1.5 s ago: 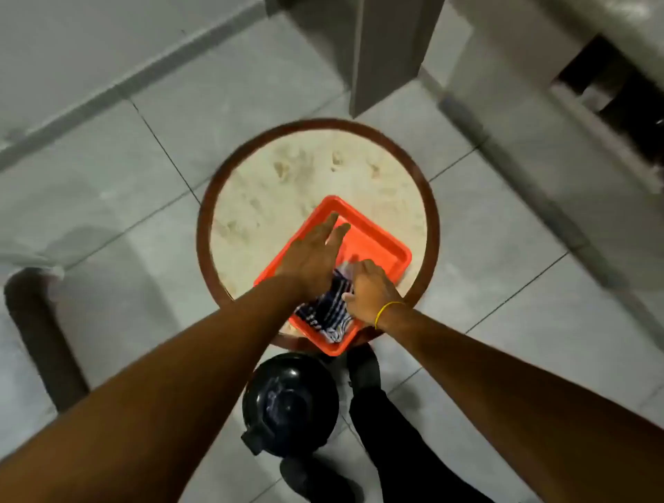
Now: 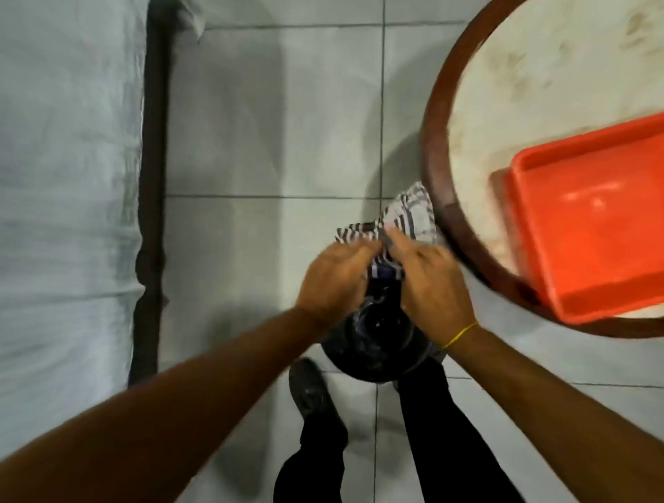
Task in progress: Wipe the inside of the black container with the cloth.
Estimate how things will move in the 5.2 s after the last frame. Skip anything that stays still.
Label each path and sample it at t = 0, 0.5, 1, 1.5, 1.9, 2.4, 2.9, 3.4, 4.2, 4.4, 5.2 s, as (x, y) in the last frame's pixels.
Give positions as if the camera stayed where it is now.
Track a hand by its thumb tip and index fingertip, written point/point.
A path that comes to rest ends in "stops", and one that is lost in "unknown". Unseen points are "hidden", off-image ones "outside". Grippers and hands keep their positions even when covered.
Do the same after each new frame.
navy and white checked cloth: (392, 230) (363, 308) (352, 322) (384, 298) (406, 321) (404, 325) (388, 345) (389, 341) (385, 353) (380, 362) (395, 349)
left hand: (360, 269)/(373, 241) (316, 329)/(303, 316) (300, 305)/(312, 316) (306, 317)/(309, 331) (309, 313)/(312, 328) (310, 315)/(310, 327) (310, 312)/(307, 326) (311, 310)/(307, 325) (312, 310)/(308, 324) (312, 308)/(309, 324) (308, 312)/(309, 327)
right hand: (409, 281)/(394, 228) (368, 327)/(375, 293) (333, 345)/(323, 309) (374, 292)/(404, 274) (409, 309)/(438, 318) (421, 362)/(387, 372) (372, 359)/(349, 335) (374, 327)/(394, 301) (365, 345)/(376, 318) (364, 346)/(382, 328) (364, 356)/(368, 327)

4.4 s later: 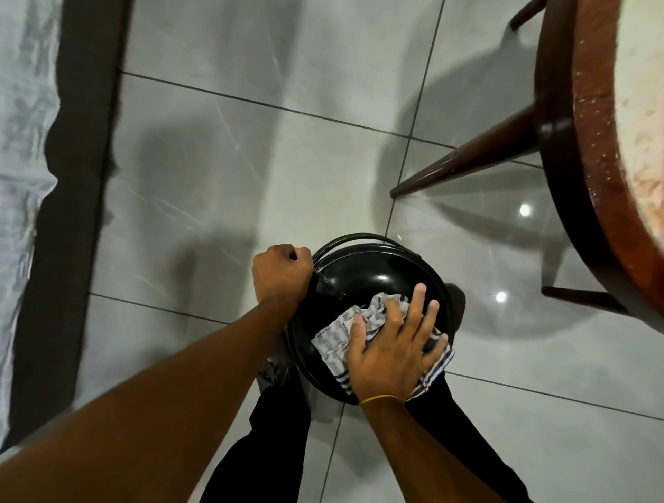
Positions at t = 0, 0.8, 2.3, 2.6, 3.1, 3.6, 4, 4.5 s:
navy and white checked cloth: (378, 342) (403, 330) (373, 292) (382, 284) (377, 261) (437, 318) (371, 332) (366, 321)
left hand: (298, 253)/(290, 273) (291, 258)/(290, 277) (296, 259)/(289, 278) (293, 259)/(288, 272) (298, 266)/(293, 279) (305, 266)/(302, 283) (305, 264)/(300, 280) (327, 257)/(323, 240)
right hand: (361, 318)/(390, 299) (358, 331)/(370, 293) (327, 315)/(328, 268) (337, 261)/(365, 232) (328, 279)/(333, 240) (446, 288)/(480, 300) (399, 326)/(366, 327) (386, 359)/(381, 379)

